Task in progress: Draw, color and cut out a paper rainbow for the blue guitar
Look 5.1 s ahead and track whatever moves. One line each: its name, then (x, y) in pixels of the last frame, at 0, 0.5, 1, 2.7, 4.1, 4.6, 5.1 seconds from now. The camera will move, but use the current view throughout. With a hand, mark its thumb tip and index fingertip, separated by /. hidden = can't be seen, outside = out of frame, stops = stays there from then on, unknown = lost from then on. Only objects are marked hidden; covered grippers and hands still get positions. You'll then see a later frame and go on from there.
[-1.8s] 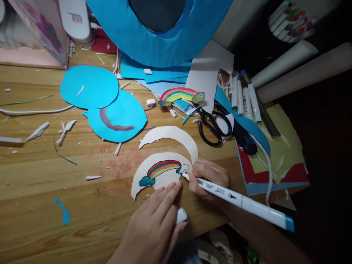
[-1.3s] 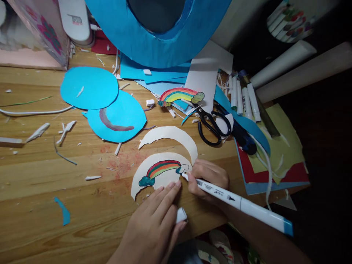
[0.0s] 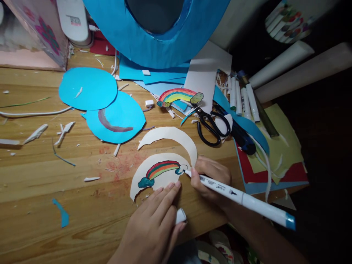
white marker with teal end: (237, 197) (236, 199) (231, 176) (224, 206) (228, 191) (229, 195) (232, 199)
left hand: (178, 218)/(181, 205) (178, 218)/(181, 205) (175, 214)/(172, 205) (178, 212)/(176, 200) stops
right hand: (191, 170)/(197, 183) (190, 171)/(196, 186) (190, 169)/(196, 165) (185, 172)/(193, 184) (184, 170)/(191, 175) (185, 170)/(193, 176) (188, 170)/(197, 178)

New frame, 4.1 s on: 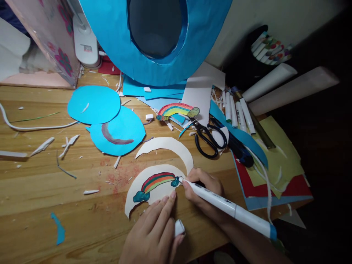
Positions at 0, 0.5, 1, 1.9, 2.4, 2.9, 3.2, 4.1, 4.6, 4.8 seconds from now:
white marker with teal end: (227, 207) (228, 211) (231, 215) (223, 183) (225, 187) (226, 184) (226, 182) (234, 205) (234, 208) (234, 209)
white marker cap: (179, 228) (179, 228) (179, 229) (187, 223) (187, 222) (187, 222) (188, 224) stops
left hand: (176, 228)/(176, 216) (176, 228)/(177, 215) (177, 227)/(176, 216) (190, 226)/(185, 209) (189, 224)/(184, 211) (190, 225)/(186, 210) (190, 226)/(185, 214) stops
right hand: (183, 183)/(190, 189) (184, 183)/(191, 189) (187, 184)/(196, 192) (184, 181)/(189, 183) (185, 180)/(196, 187) (186, 178)/(197, 186) (187, 177)/(199, 186) (189, 186)/(198, 198) stops

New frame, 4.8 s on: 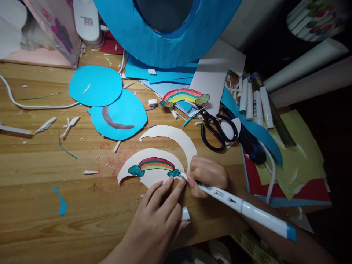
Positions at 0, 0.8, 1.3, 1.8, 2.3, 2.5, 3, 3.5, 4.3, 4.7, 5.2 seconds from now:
right hand: (188, 175)/(195, 188) (189, 172)/(200, 187) (191, 173)/(204, 188) (191, 173)/(204, 189) (190, 175)/(202, 191) stops

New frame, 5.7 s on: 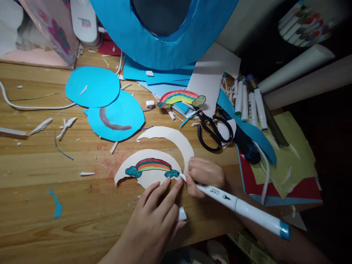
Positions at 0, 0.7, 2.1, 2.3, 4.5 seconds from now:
white marker with teal end: (231, 202) (228, 199) (226, 200) (237, 196) (262, 144)
white paper with rainbow and teal clouds: (150, 167) (151, 167) (151, 167) (151, 167) (148, 176)
left hand: (186, 217)/(182, 203) (185, 215)/(182, 203) (184, 215)/(181, 203) (181, 219)/(179, 210) (98, 210)/(113, 192)
right hand: (187, 175)/(196, 190) (183, 173)/(190, 187) (184, 176)/(191, 189) (188, 175)/(193, 186) (262, 131)/(253, 123)

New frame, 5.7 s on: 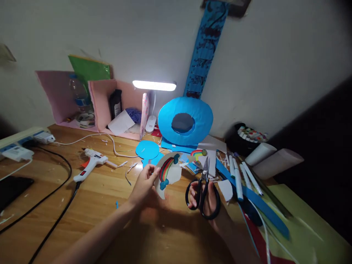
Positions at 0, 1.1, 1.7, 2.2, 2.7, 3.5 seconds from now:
black scissors: (203, 188) (176, 214) hidden hidden hidden (179, 217)
left hand: (161, 168)/(162, 172) (156, 171)/(155, 171) (162, 181)/(159, 176) (164, 181)/(161, 176) (162, 175)/(165, 179) (162, 172)/(164, 174)
right hand: (212, 177)/(193, 184) (189, 213)/(166, 231) unknown

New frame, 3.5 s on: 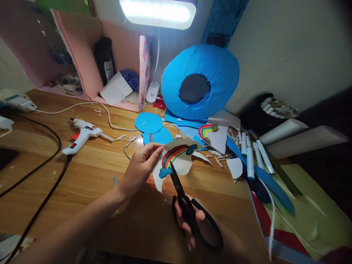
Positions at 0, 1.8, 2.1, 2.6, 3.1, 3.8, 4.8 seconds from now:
white paper with rainbow and teal clouds: (175, 155) (175, 156) (174, 156) (176, 160) (176, 161) (178, 166) (180, 175)
black scissors: (184, 199) (190, 202) (190, 203) (188, 204) (188, 203) (190, 207) (190, 218)
left hand: (165, 149)/(168, 151) (176, 162)/(175, 166) (175, 162)/(175, 167) (175, 165)/(174, 173) (172, 159)/(171, 171) (177, 165)/(171, 178) (179, 166)/(174, 179)
right hand: (200, 212)/(177, 215) (205, 211)/(181, 220) (204, 211)/(181, 217) (207, 215)/(181, 224) (202, 210)/(178, 218) (207, 206)/(179, 226) (197, 211)/(181, 229)

